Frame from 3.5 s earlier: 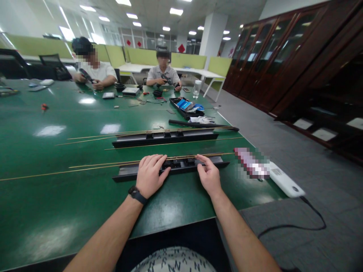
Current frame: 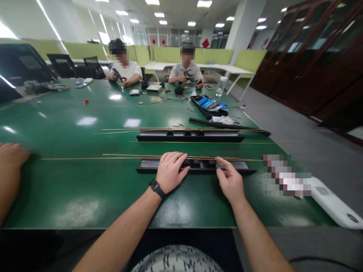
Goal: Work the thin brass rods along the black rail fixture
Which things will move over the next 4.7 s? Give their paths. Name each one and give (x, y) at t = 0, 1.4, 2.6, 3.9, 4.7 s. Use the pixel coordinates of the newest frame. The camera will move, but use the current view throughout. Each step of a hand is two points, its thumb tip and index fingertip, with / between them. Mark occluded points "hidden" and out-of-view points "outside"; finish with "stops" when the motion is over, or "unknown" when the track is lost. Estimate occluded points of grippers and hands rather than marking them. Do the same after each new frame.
left hand: (189, 167)/(188, 155) (188, 167)/(187, 156) (187, 167)/(188, 155) (163, 158)/(163, 159) (161, 159)/(163, 159)
right hand: (218, 169)/(217, 158) (219, 168)/(219, 158) (216, 169)/(217, 155) (214, 169)/(209, 157) (214, 169)/(210, 157)

